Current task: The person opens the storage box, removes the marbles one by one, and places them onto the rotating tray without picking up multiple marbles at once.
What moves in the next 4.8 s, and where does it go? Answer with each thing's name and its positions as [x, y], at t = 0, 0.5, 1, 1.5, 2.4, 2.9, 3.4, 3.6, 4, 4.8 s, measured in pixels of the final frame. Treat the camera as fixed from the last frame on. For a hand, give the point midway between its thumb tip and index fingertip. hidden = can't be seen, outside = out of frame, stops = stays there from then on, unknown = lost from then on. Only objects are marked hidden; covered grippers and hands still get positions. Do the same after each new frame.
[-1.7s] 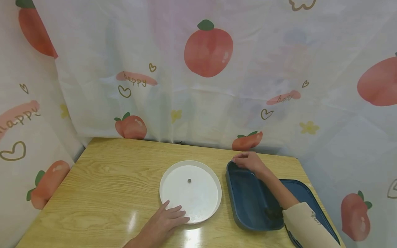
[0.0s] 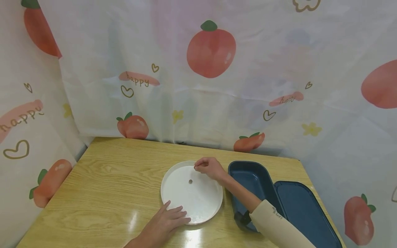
olive glass marble: [195, 168] [195, 173] [194, 177] stops
right hand: [202, 167] [202, 173] [201, 176] [201, 177] [201, 174] [206, 167] [222, 161] [228, 160] [236, 163] [240, 169]

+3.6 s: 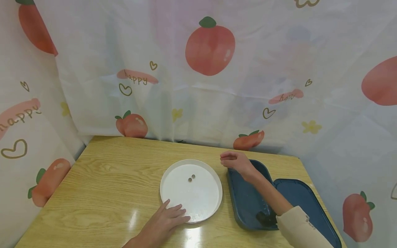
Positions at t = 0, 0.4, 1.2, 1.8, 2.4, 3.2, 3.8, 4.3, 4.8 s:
blue glass marble: hidden hidden hidden [232, 171] [232, 171] [231, 163] [213, 157] [197, 164] [191, 169]
right hand: [227, 159] [235, 161] [240, 168] [239, 171] [239, 169] [237, 162] [221, 156] [204, 163] [198, 168]

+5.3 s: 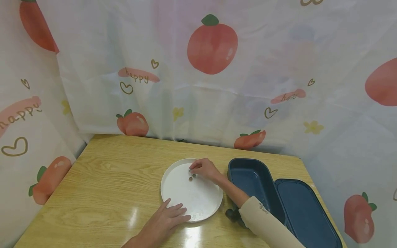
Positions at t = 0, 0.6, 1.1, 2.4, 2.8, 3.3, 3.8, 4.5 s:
right hand: [198, 170] [197, 172] [197, 172] [206, 157] [223, 154] [236, 163] [242, 180] [243, 191]

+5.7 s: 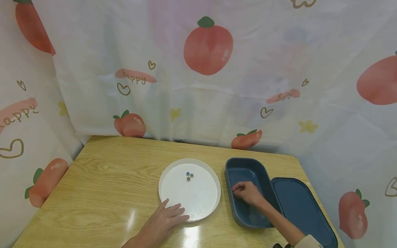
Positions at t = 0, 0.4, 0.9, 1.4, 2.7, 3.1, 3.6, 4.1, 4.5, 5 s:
green glass marble: [233, 191] [236, 187] [231, 174] [215, 170] [192, 170] stops
right hand: [240, 192] [242, 186] [237, 173] [221, 168] [200, 169] stops

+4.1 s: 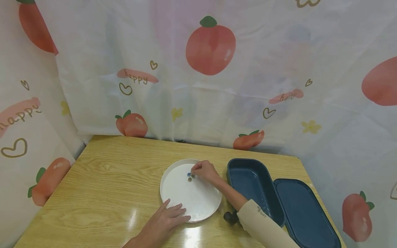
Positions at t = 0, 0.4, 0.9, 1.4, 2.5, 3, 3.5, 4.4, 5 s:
right hand: [199, 172] [199, 172] [200, 170] [208, 161] [242, 180] [242, 190] [241, 190] [240, 188] [240, 187]

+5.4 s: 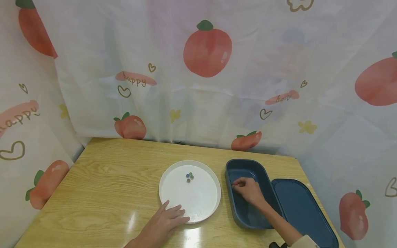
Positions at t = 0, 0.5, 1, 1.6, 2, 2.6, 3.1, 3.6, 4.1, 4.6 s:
reddish-brown glass marble: [233, 186] [230, 175] [209, 174] [198, 179] [195, 181] stops
right hand: [240, 185] [236, 174] [215, 174] [205, 179] [202, 181] [201, 182] [201, 182] [202, 179] [214, 171] [231, 169]

